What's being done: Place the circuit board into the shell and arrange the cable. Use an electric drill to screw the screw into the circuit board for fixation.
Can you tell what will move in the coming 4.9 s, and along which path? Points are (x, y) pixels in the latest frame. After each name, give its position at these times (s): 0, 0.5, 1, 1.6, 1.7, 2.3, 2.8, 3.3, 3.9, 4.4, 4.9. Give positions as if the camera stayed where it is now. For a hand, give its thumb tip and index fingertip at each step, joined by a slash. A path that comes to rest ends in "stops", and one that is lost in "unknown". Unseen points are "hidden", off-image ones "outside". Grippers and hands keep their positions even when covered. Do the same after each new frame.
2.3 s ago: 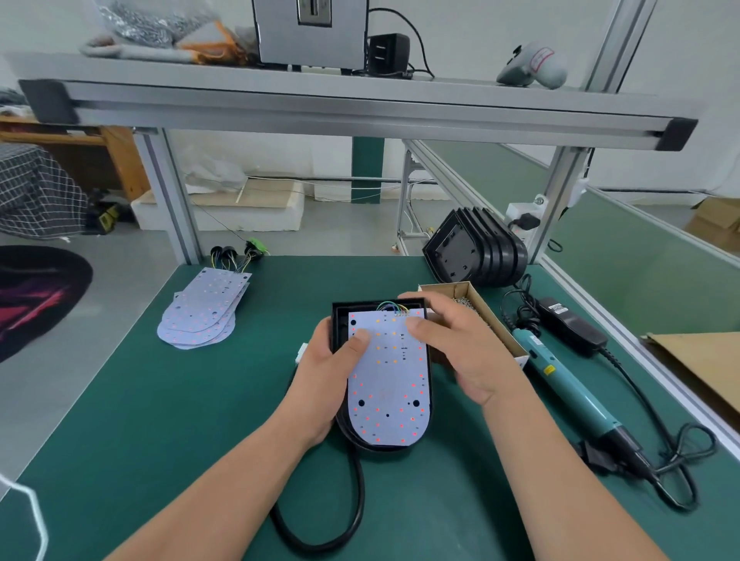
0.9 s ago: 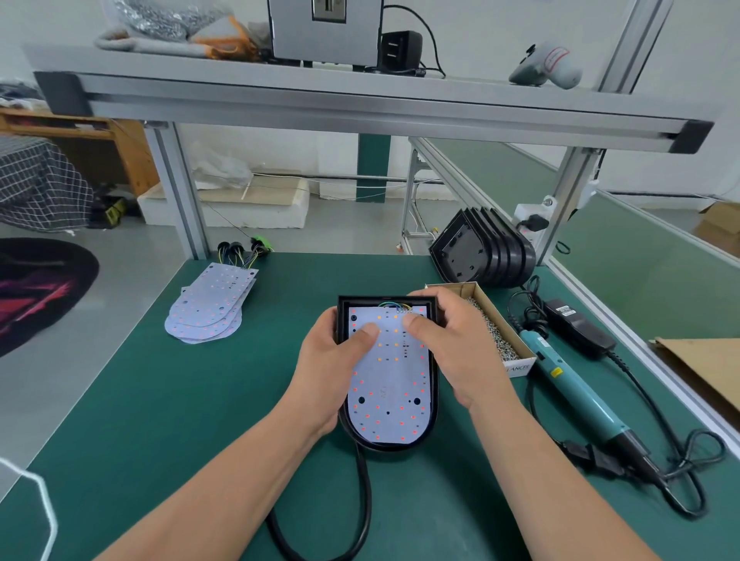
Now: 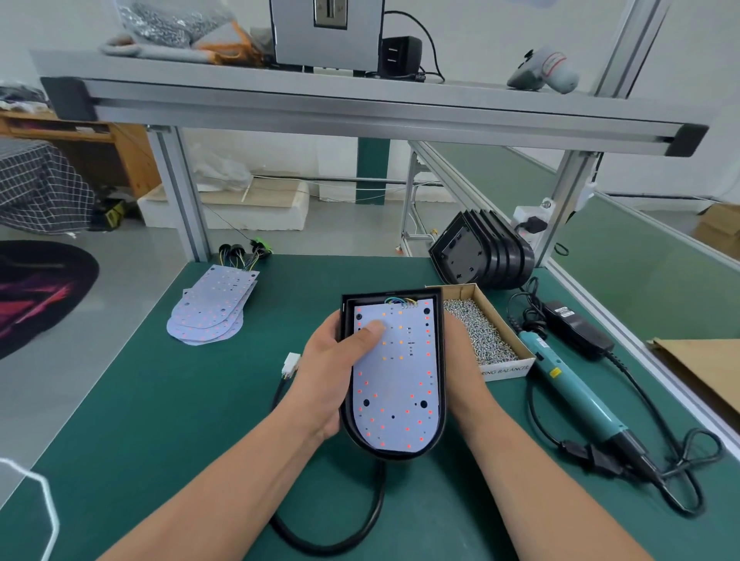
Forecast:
white LED circuit board: (395, 375) (387, 359) (395, 376) (381, 380) (381, 379) (386, 379) (386, 385) (380, 386) (396, 395) stops
black plastic shell with cable: (393, 375) (383, 357) (393, 376) (381, 379) (381, 377) (386, 379) (386, 384) (380, 385) (391, 392) stops
teal electric screwdriver: (579, 396) (579, 396) (579, 396) (579, 396) (579, 396) (579, 396) (579, 396) (582, 398) (638, 368) (601, 328) (610, 337)
left hand: (379, 328)/(380, 317) (372, 320)/(376, 317) (378, 334)/(380, 330) (362, 355)/(373, 345) (363, 366)/(373, 349) (361, 342)/(364, 335) (364, 346)/(360, 353) (369, 348)/(330, 312) (391, 322)/(385, 292) (489, 350)/(485, 352) (493, 343)/(494, 348)
right hand: (408, 320)/(411, 339) (400, 306)/(386, 314) (421, 315)/(407, 323) (395, 387)/(392, 333) (394, 387)/(394, 330) (396, 346)/(403, 332) (413, 328)/(426, 328) (549, 369)/(570, 351) (617, 334)/(594, 334) (589, 288)/(578, 300) (594, 300)/(587, 310)

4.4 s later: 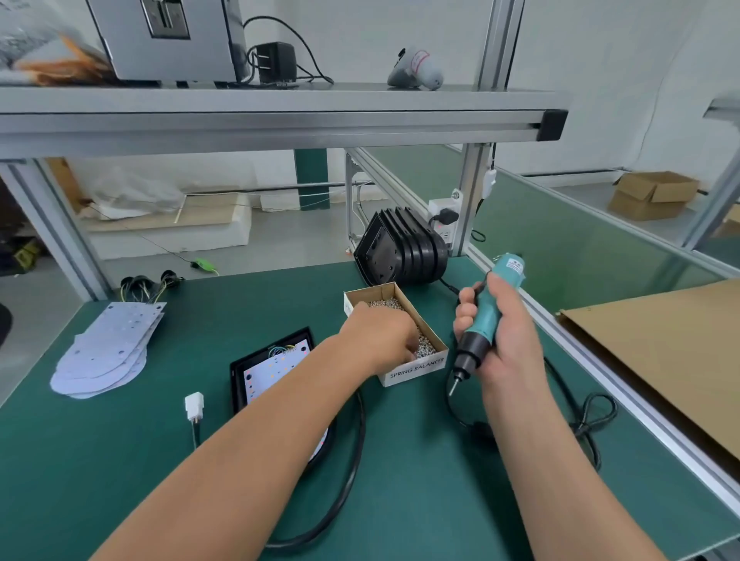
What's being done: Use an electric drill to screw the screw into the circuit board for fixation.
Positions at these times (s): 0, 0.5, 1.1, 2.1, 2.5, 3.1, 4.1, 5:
teal electric screwdriver: (487, 316) (497, 322) (482, 327) (358, 314) (356, 319) (365, 317) (367, 325) (375, 323)
left hand: (406, 348)/(405, 350) (410, 341)/(412, 345) (331, 330)/(329, 332) (275, 394)/(283, 398) (277, 401)/(281, 405) (284, 409)/(284, 406) (286, 408)/(288, 395) (273, 408)/(291, 392)
right hand: (482, 276)/(475, 289) (489, 286)/(485, 296) (474, 290)/(470, 298) (365, 274)/(366, 281) (360, 280)/(363, 284) (368, 281)/(371, 284) (374, 287)/(370, 298) (381, 284)/(382, 295)

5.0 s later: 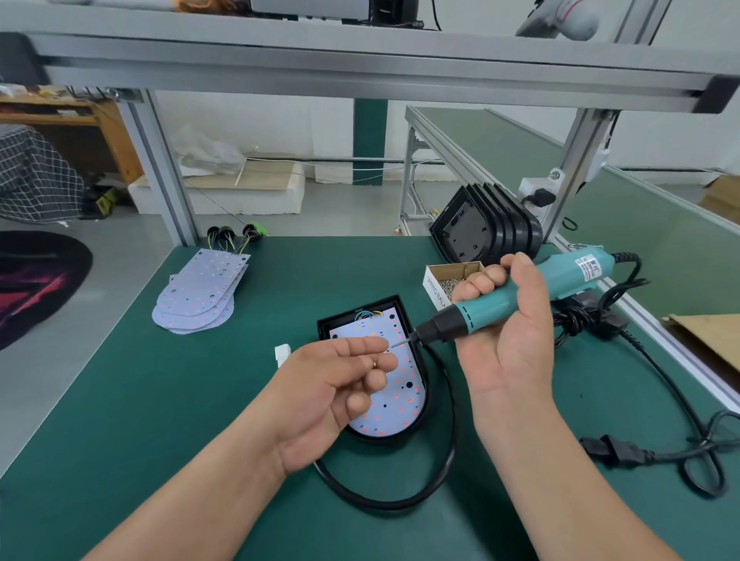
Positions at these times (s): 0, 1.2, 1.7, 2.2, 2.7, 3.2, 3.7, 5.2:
white LED circuit board: (393, 379) (393, 379) (393, 379) (393, 379) (393, 379) (380, 373) (379, 373) (378, 402)
black plastic shell with cable: (383, 370) (383, 370) (383, 370) (383, 370) (383, 370) (378, 370) (378, 370) (377, 387)
teal electric screwdriver: (516, 294) (514, 294) (510, 285) (503, 301) (513, 298) (477, 299) (469, 292) (416, 303)
small silver screw: (377, 362) (388, 358) (388, 359) (390, 356) (395, 355) (390, 398) (387, 402) hidden
left hand: (369, 369)/(386, 356) (386, 366)/(395, 354) (380, 369)/(388, 357) (380, 361)/(388, 347) (335, 349)/(359, 339) (384, 381)/(373, 350) (382, 380)/(373, 359) (375, 376)/(360, 386)
right hand: (503, 255)/(503, 268) (495, 256)/(498, 265) (486, 252)/(488, 260) (491, 261)/(490, 272) (495, 260)/(496, 271) (444, 274)/(454, 282) (423, 284)/(434, 291) (357, 336)/(363, 329)

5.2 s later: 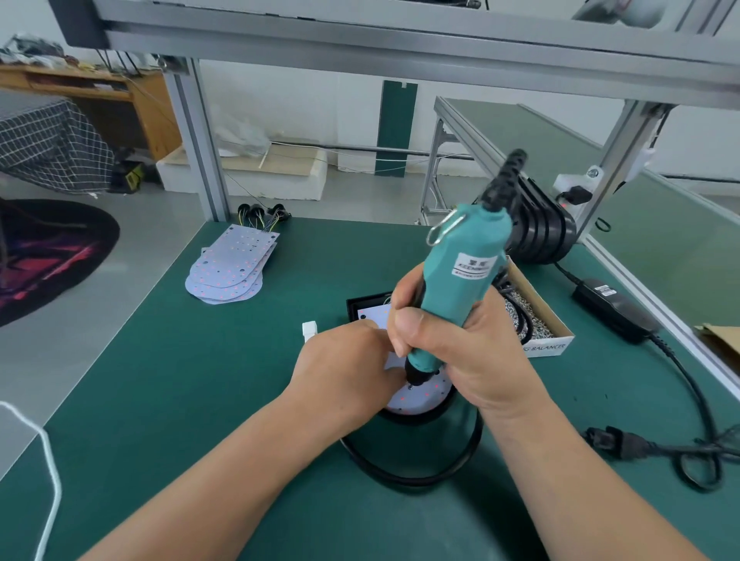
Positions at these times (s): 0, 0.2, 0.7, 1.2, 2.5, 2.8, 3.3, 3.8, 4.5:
white LED circuit board: (405, 382) (402, 368) (416, 357) stops
black plastic shell with cable: (402, 369) (402, 362) (406, 354) stops
teal electric screwdriver: (457, 283) (473, 296) (551, 277) (566, 280) (569, 279) (571, 278) (559, 274) (543, 288) (539, 282)
small silver screw: hidden hidden hidden hidden (426, 338) (424, 338) (415, 331) (412, 332) (416, 339)
left hand: (401, 357)/(386, 366) (398, 367)/(388, 371) (354, 325)/(379, 313) (414, 325)/(425, 341) (425, 354)/(431, 342) (422, 356)/(432, 341) (412, 343)/(415, 331) (418, 347)/(415, 326) (406, 348)/(415, 333)
right hand: (395, 312)/(401, 306) (408, 324)/(409, 305) (533, 245)/(533, 245) (555, 241)/(555, 249) (549, 243)/(551, 244) (550, 243)/(555, 244) (546, 236)/(537, 246) (542, 243)/(530, 259) (531, 242)/(522, 259)

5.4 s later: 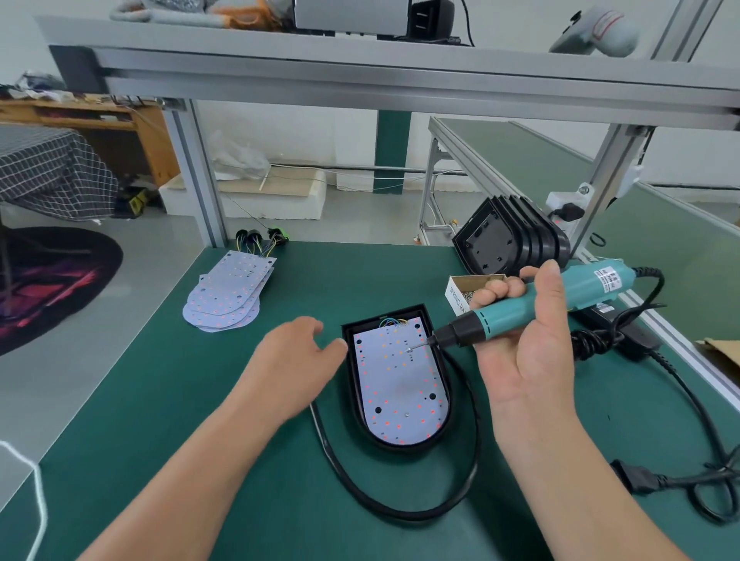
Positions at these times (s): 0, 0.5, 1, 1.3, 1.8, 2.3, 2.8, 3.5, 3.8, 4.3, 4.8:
white LED circuit board: (400, 381) (401, 383) (398, 385) (399, 384) (403, 388) (405, 394) (413, 393) stops
black plastic shell with cable: (400, 379) (406, 383) (405, 384) (405, 384) (406, 387) stops
teal electric screwdriver: (535, 304) (487, 267) (466, 271) (459, 266) (390, 254) (478, 242) (552, 305) (556, 302) (553, 302) (556, 298) (538, 311)
small silver screw: (412, 348) (382, 333) (370, 343) (367, 344) (359, 349) hidden hidden hidden hidden hidden hidden
left hand: (339, 337)/(324, 325) (383, 370)/(345, 368) (379, 368)/(345, 366) (379, 368)/(346, 366) (377, 372)/(342, 373) (386, 378)/(341, 379) (357, 361)/(379, 350) (409, 359)/(414, 360) (414, 358)/(414, 366) (406, 372)/(415, 364) (408, 368)/(408, 344)
right hand: (541, 262)/(522, 276) (462, 237)/(466, 250) (441, 246)/(449, 253) (428, 246)/(439, 247) (344, 260)/(357, 266) (431, 233)/(437, 231) (538, 272)/(535, 281) (544, 266)/(542, 272) (541, 267)/(537, 271) (532, 268)/(532, 269) (529, 273)/(523, 285)

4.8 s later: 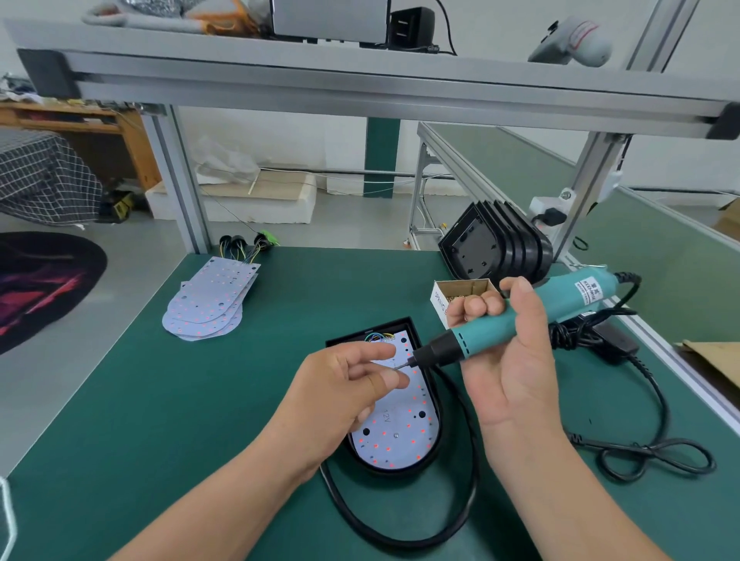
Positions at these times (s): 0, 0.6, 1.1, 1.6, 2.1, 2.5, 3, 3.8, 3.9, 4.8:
white LED circuit board: (397, 403) (401, 401) (418, 402) (419, 400) (420, 401) (420, 400) (420, 400) (419, 400) (419, 399) (401, 401)
black plastic shell with cable: (392, 399) (396, 399) (417, 399) (418, 399) (420, 400) (420, 399) (420, 399) (419, 399) (419, 398) (400, 396)
teal electric screwdriver: (517, 317) (544, 303) (521, 284) (512, 284) (515, 282) (510, 284) (512, 283) (509, 283) (515, 281) (527, 293)
small silver screw: (395, 369) (411, 348) (412, 347) (409, 356) (408, 356) (407, 356) (409, 355) (408, 352) (407, 351) (398, 356)
left hand: (389, 375)/(389, 352) (385, 376)/(394, 365) (404, 403)/(390, 417) (415, 388)/(398, 401) (415, 386)/(397, 399) (407, 382)/(396, 402) (409, 382)/(397, 398) (407, 386)/(394, 403) (406, 387)/(391, 405) (395, 360)/(400, 367)
right hand: (508, 279)/(502, 291) (534, 265)/(531, 277) (488, 258)/(498, 265) (473, 265)/(483, 271) (473, 265)/(483, 269) (467, 266)/(476, 271) (470, 266)/(478, 271) (468, 266)/(475, 271) (476, 261)/(482, 267) (508, 259)/(507, 270)

